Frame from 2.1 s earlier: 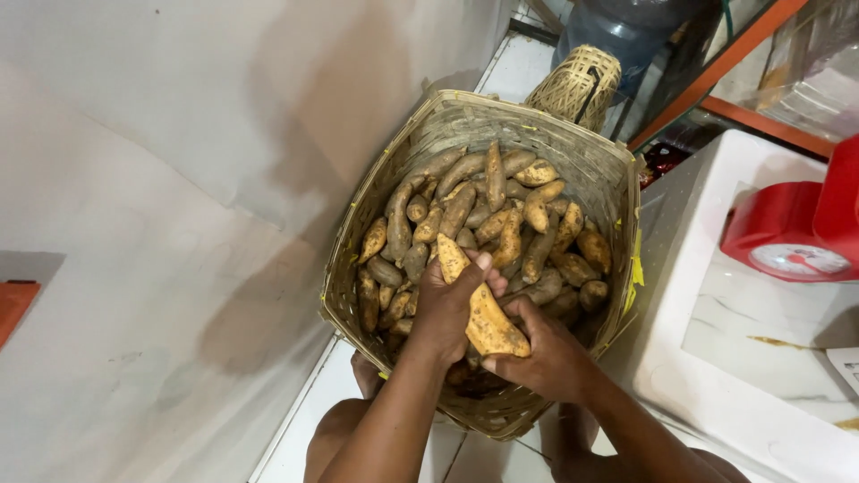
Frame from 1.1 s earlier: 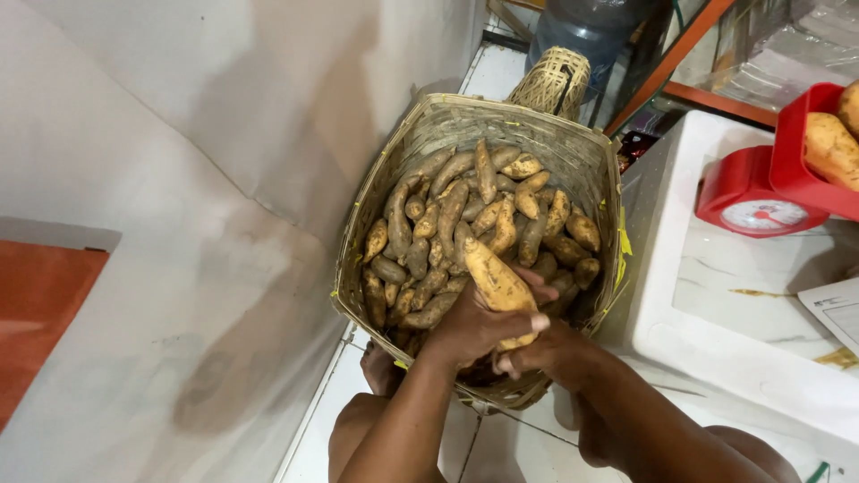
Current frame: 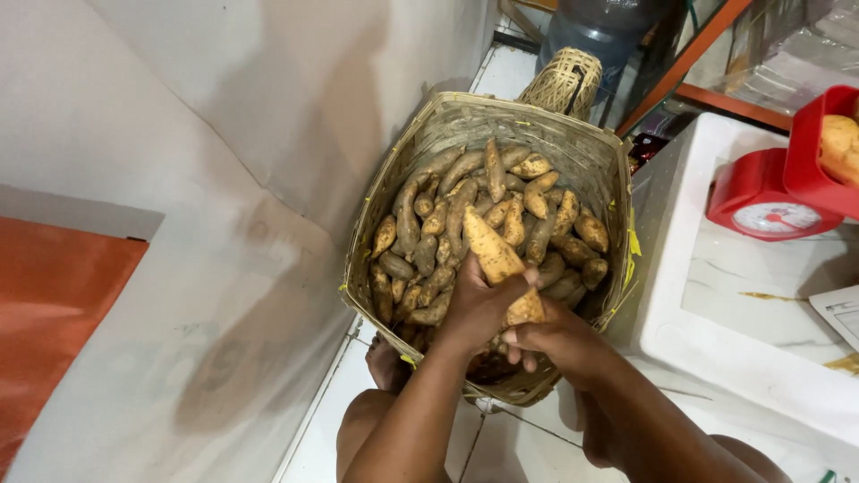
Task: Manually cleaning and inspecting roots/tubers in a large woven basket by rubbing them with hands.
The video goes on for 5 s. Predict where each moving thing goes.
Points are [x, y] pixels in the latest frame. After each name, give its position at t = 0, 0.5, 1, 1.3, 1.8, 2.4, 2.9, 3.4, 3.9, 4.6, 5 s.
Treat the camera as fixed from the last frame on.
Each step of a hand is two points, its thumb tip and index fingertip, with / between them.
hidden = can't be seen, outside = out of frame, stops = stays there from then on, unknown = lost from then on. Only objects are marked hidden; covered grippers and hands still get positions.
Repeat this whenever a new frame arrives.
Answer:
long yellow-orange sweet potato: [503, 268] [488, 289] [504, 290] [509, 257] [521, 266] [516, 272] [511, 280] [507, 266] [514, 266] [519, 275] [521, 274]
left hand: [525, 286]/[505, 261] [467, 238]/[469, 238] [504, 243]/[505, 230] [531, 241]/[512, 233] [518, 224]/[511, 257] [515, 228]/[522, 217] [487, 217]/[512, 228] [521, 238]/[479, 218] [536, 242]/[483, 217] [499, 217]/[519, 238] [504, 220]/[510, 251]
right hand: [510, 342]/[500, 327] [494, 350]/[490, 333] [528, 335]/[494, 337] [516, 316]/[526, 277] [530, 323]/[511, 314] [540, 322]/[510, 325] [541, 323]/[507, 331] [512, 320]/[500, 307] [525, 327]/[512, 311] [507, 336]/[502, 311] [502, 344]/[499, 317]

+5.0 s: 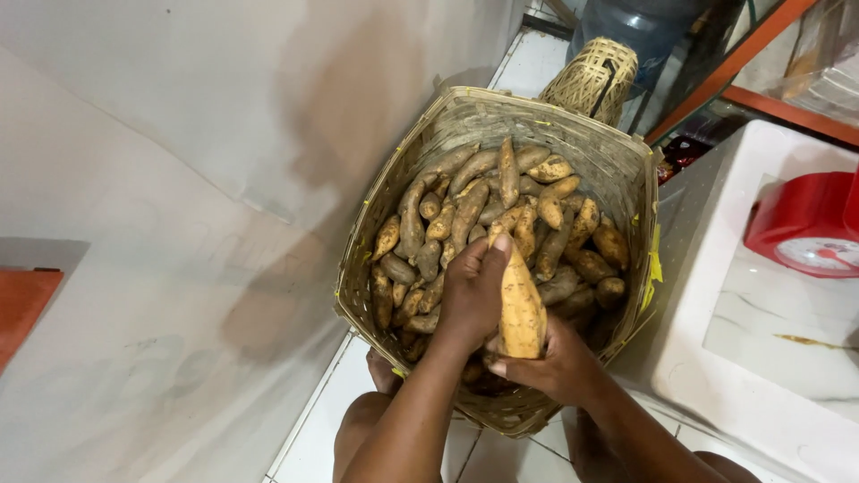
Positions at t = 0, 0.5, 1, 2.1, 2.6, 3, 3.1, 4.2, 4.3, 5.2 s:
long yellow-orange sweet potato: [519, 297] [512, 300] [511, 302] [522, 277] [514, 281] [502, 297] [514, 283] [522, 280] [519, 286] [523, 274]
left hand: [503, 239]/[508, 273] [488, 234]/[479, 280] [496, 240]/[520, 253] [529, 284]/[510, 262] [531, 264]/[523, 256] [493, 243]/[498, 241] [534, 283]/[512, 247] [538, 275]/[517, 241] [520, 251]/[519, 263] [530, 260]/[480, 228]
right hand: [493, 370]/[494, 339] [493, 374]/[502, 354] [496, 375]/[494, 348] [517, 338]/[524, 302] [504, 352]/[502, 310] [510, 356]/[519, 310] [519, 347]/[518, 288] [506, 347]/[501, 313] [502, 353]/[510, 309] [518, 339]/[515, 302]

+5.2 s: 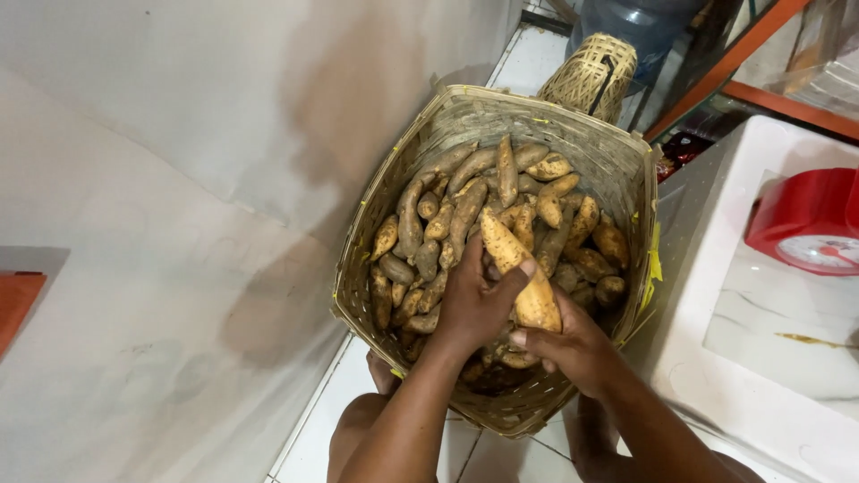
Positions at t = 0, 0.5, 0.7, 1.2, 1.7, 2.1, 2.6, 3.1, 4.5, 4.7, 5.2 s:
long yellow-orange sweet potato: [521, 274] [523, 276] [522, 274] [505, 261] [468, 254] [481, 250] [477, 251] [475, 255] [507, 260] [536, 257] [553, 270]
left hand: [527, 260]/[477, 227] [505, 253]/[510, 247] [538, 278]/[510, 247] [532, 268]/[516, 253] [480, 259]/[446, 249] [498, 256]/[474, 251] [499, 249]/[481, 250] [509, 258]/[464, 250] [532, 277]/[509, 243] [534, 289]/[521, 254] [527, 293]/[515, 242]
right hand: [516, 339]/[514, 302] [497, 338]/[511, 312] [508, 331]/[533, 300] [538, 315]/[519, 319] [532, 300]/[523, 308] [553, 289]/[538, 307] [547, 300]/[538, 283] [551, 298]/[540, 277] [553, 281]/[545, 266] [575, 271]/[570, 256] [613, 253]/[608, 237]

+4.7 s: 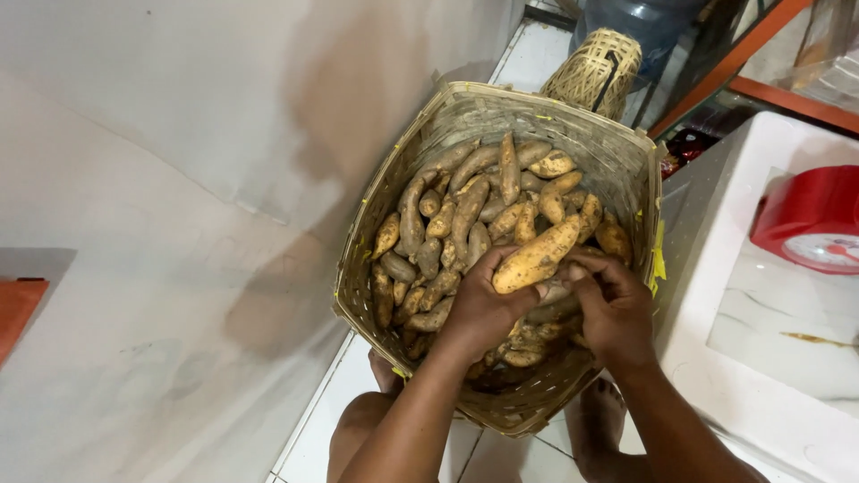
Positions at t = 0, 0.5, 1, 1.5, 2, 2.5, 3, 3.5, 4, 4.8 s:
long yellow-orange sweet potato: [538, 255] [555, 268] [523, 251] [517, 272] [509, 272] [511, 289] [507, 295] [514, 292] [500, 296] [500, 296]
left hand: [536, 287]/[522, 252] [528, 291]/[517, 240] [516, 268]/[477, 221] [545, 287]/[499, 238] [533, 269]/[506, 253] [530, 277]/[513, 256] [535, 276]/[516, 260] [545, 281]/[519, 271] [504, 262]/[493, 246] [522, 271]/[506, 259]
right hand: [578, 269]/[572, 254] [615, 251]/[611, 235] [591, 269]/[584, 260] [506, 340]/[503, 318] [523, 328]/[546, 312] [503, 360]/[495, 333] [497, 358]/[496, 336] [502, 335]/[510, 321] [505, 341]/[505, 326] [493, 354]/[493, 322]

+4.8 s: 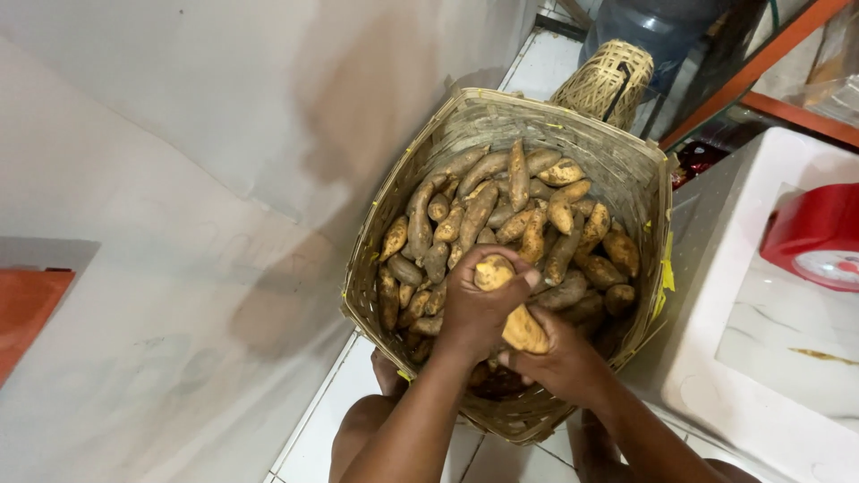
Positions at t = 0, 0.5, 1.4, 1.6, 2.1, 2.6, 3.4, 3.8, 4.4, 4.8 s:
long yellow-orange sweet potato: [510, 303] [512, 312] [520, 329] [520, 312] [525, 310] [538, 302] [514, 294] [532, 290] [526, 303] [536, 297]
left hand: [534, 279]/[518, 266] [535, 288]/[526, 266] [551, 309]/[539, 289] [554, 300]/[536, 276] [553, 314]/[539, 287] [563, 344]/[554, 271] [540, 269]/[519, 265] [558, 299]/[529, 251] [560, 284]/[528, 280] [567, 313]/[531, 260]
right hand: [500, 361]/[501, 329] [495, 372]/[490, 351] [506, 389]/[507, 372] [500, 365]/[503, 340] [506, 363]/[508, 351] [510, 369]/[506, 330] [512, 352]/[518, 342] [511, 353]/[509, 326] [503, 360]/[506, 315] [506, 346]/[507, 305]

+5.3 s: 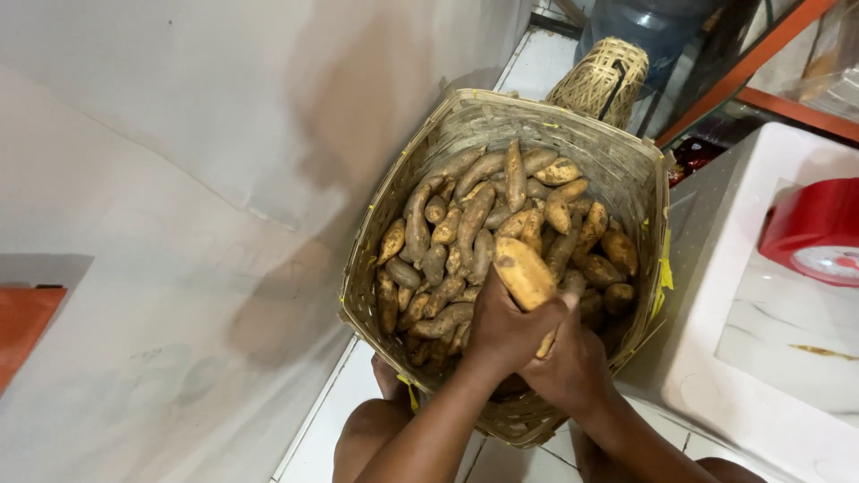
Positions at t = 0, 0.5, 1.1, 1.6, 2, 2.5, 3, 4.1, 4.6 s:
long yellow-orange sweet potato: [532, 291] [538, 292] [519, 297] [525, 294] [504, 301] [556, 285] [570, 295] [596, 316] [583, 305]
left hand: [570, 301]/[541, 279] [534, 265]/[545, 267] [494, 247]/[529, 265] [547, 279]/[534, 269] [523, 274]/[481, 243] [517, 271]/[512, 256] [599, 368]/[587, 333] [605, 362]/[609, 336] [602, 362]/[581, 314]
right hand: [511, 353]/[551, 294] [514, 353]/[515, 330] [518, 350]/[537, 324] [513, 354]/[522, 330] [500, 371]/[508, 355] [606, 280]/[600, 273] [540, 331]/[547, 282] [599, 293]/[587, 294] [624, 245]/[581, 269]

